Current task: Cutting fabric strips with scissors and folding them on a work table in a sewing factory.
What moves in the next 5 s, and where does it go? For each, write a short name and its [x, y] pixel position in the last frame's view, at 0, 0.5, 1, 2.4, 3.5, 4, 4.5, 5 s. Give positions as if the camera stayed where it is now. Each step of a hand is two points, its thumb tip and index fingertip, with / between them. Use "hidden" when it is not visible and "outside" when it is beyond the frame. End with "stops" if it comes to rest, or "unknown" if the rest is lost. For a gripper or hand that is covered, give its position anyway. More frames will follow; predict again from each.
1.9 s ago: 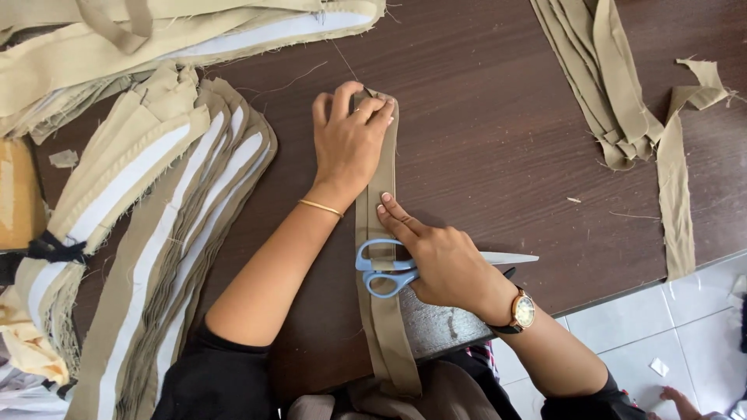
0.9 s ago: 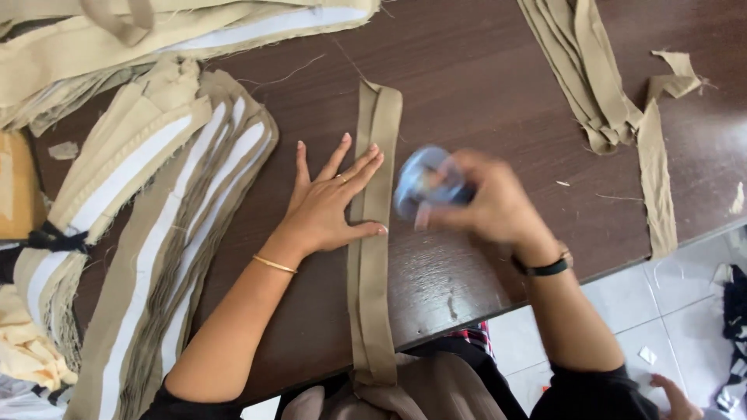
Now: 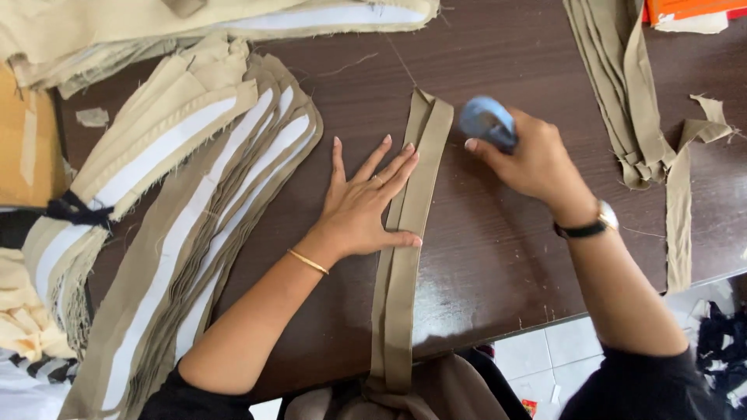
blue-handled scissors: [493, 128] [485, 166] [470, 236] [516, 176] [462, 202] [461, 191] [465, 161] [474, 137]
folded khaki fabric strip: [403, 239] [414, 245] [418, 236] [425, 242] [420, 226] [420, 225] [421, 227] [421, 233]
left hand: [420, 244]/[417, 153] [409, 195]/[416, 162] [418, 198]/[416, 164] [438, 229]/[437, 165] [431, 229]/[430, 142] [430, 226]/[431, 143] [431, 229]/[427, 144] [430, 233]/[426, 146]
right hand: [468, 153]/[488, 133] [459, 188]/[478, 131] [432, 259]/[429, 208] [465, 210]/[506, 169] [433, 227]/[449, 186] [433, 211]/[450, 193] [441, 176]/[471, 158] [455, 150]/[482, 136]

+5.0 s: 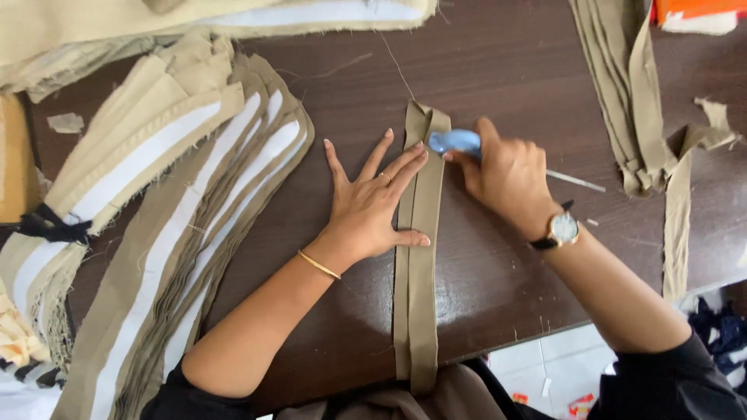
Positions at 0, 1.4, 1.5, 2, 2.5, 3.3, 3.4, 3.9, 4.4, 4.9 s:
blue-handled scissors: [473, 147] [440, 173] [435, 203] [446, 144] [451, 139] [444, 179] [443, 174] [452, 156] [458, 144] [448, 182]
left hand: [427, 247]/[423, 157] [426, 247]/[414, 136] [427, 249]/[417, 137] [427, 246]/[422, 181] [428, 245]/[429, 188] stops
right hand: [454, 160]/[481, 145] [451, 186]/[436, 167] [450, 204]/[433, 182] [454, 152]/[459, 152] [458, 153]/[463, 148] [455, 190]/[456, 179] [451, 182]/[453, 170] [456, 171]/[461, 155] [455, 155]/[465, 145] [453, 194]/[459, 185]

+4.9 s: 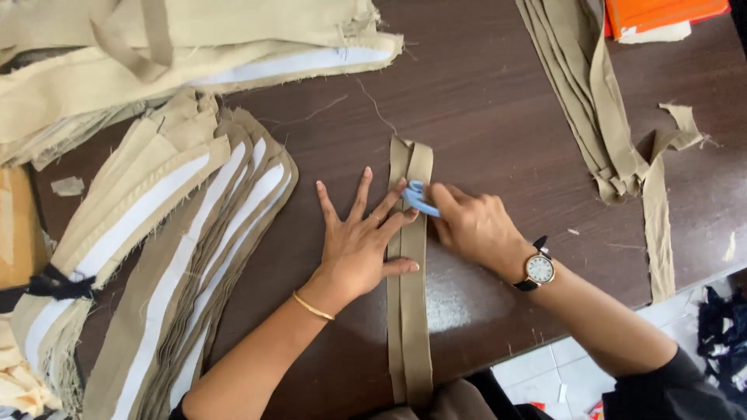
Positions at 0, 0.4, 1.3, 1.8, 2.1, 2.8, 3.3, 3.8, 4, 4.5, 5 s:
blue-handled scissors: [430, 204] [428, 187] [439, 169] [433, 206] [434, 163] [427, 235] [454, 150] [448, 267] [445, 281] [439, 296] [435, 300]
folded khaki fabric strip: [407, 273] [409, 272] [411, 271] [412, 271] [410, 268] [411, 266] [414, 280] [410, 282] [410, 282] [412, 292] [408, 296]
left hand: [418, 268]/[413, 214] [418, 267]/[414, 213] [421, 267]/[419, 212] [420, 270]/[416, 218] [420, 266]/[418, 213] [420, 273]/[410, 183] [425, 279]/[408, 186] [393, 210]/[399, 182] [412, 195]/[394, 186] [432, 209]/[432, 196] [431, 209]/[428, 199]
right hand: [436, 216]/[440, 206] [433, 196]/[439, 188] [443, 182]/[451, 172] [437, 217]/[441, 207] [439, 174]/[447, 166] [433, 248]/[434, 235] [452, 162]/[462, 153] [425, 274]/[438, 243] [423, 278]/[421, 243] [427, 287]/[418, 256] [426, 289]/[414, 260]

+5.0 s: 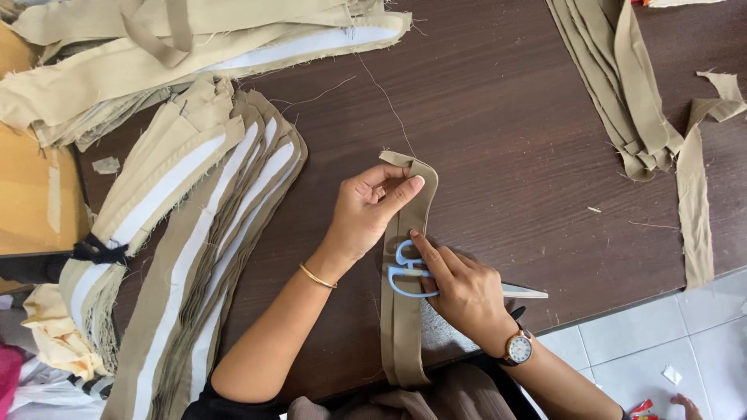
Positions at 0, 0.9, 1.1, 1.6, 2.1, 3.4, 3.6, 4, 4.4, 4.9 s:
blue-handled scissors: [434, 275] [521, 364] [693, 256] hidden hidden [668, 183] [687, 161] [666, 167] [638, 175] [607, 185]
folded khaki fabric strip: [404, 268] [447, 284] [631, 249] [600, 120] [581, 40] [588, 64] [581, 60] [599, 54] [625, 47] [655, 39]
khaki strip with white interfacing: [182, 264] [182, 264] [182, 264] [182, 264] [182, 264] [191, 267] [191, 275] [171, 278] [217, 277] [246, 259]
left hand: [423, 179]/[422, 171] [388, 234]/[366, 172] [393, 243]/[389, 184] [304, 315]/[311, 275] [209, 235]/[186, 216] [199, 286]/[166, 255] [198, 292]/[174, 308] [159, 300]/[179, 301] [202, 312]/[214, 301] [252, 292]/[235, 278]
right hand: [425, 265]/[414, 236] [480, 373]/[487, 360] [643, 269]/[647, 246] unknown

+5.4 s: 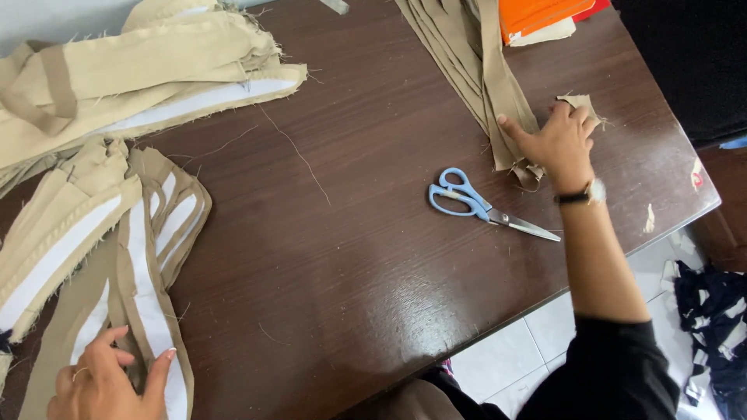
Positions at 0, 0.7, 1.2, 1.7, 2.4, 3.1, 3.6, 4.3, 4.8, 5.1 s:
blue-handled scissors: [482, 210] [482, 210] [482, 210] [482, 210] [482, 210] [482, 210] [482, 210] [482, 210] [448, 250] [435, 221]
folded khaki fabric strip: [498, 72] [460, 78] [356, 191] [351, 198] [349, 190] hidden hidden hidden hidden hidden
bundle of folded khaki strips: [479, 70] [448, 70] [346, 187] [346, 196] [341, 189] [441, 212] [659, 158] [605, 123] [548, 189] [548, 189]
frayed khaki scrap strip: [584, 114] [584, 114] [571, 193] [645, 99] [516, 78] [515, 88] stops
khaki strip with white interfacing: [152, 315] [155, 313] [155, 313] [155, 313] [155, 313] [155, 313] [155, 313] [155, 313] [177, 356] [204, 352]
left hand: [170, 355]/[125, 348] [343, 224]/[363, 210] [338, 254]/[344, 242] [339, 264]/[338, 255] [331, 258]/[329, 256] [449, 308]/[447, 250] [523, 256]/[537, 266] [322, 343]/[335, 331] outside/[172, 416] outside/[252, 394]
right hand: [499, 119]/[550, 108] [463, 137]/[452, 111] [551, 133]/[578, 159] [702, 41]/[693, 34] [562, 92]/[574, 72] [541, 220]/[467, 283] outside/[724, 30] [609, 128]/[619, 115] [407, 257]/[410, 210] [388, 226]/[404, 177]

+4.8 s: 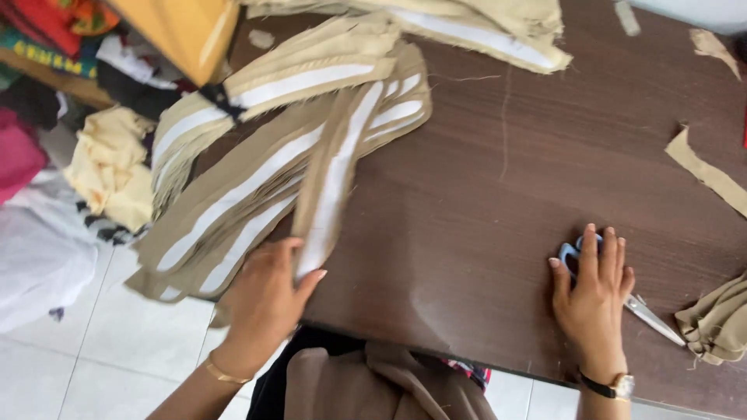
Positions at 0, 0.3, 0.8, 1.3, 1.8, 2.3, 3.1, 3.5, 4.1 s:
blue-handled scissors: [607, 283] [596, 254] [608, 260] stops
khaki strip with white interfacing: [327, 210] [359, 220] [439, 251] [470, 261] [473, 251] [479, 259] [482, 264] [478, 261] [441, 269]
left hand: [322, 274]/[300, 249] [365, 299]/[379, 276] [458, 363]/[477, 333] [460, 165]/[460, 163] [452, 162]/[460, 164] [472, 164]/[481, 148] [474, 169]/[494, 152] [465, 155]/[482, 158] [466, 164]/[465, 179]
right hand: [556, 264]/[589, 229] [555, 229]/[596, 200] [405, 194]/[420, 184] [455, 182]/[467, 186] [464, 178]/[477, 176] [489, 167]/[490, 158] [492, 172]/[488, 168] [490, 166]/[489, 157] [481, 198]/[482, 207]

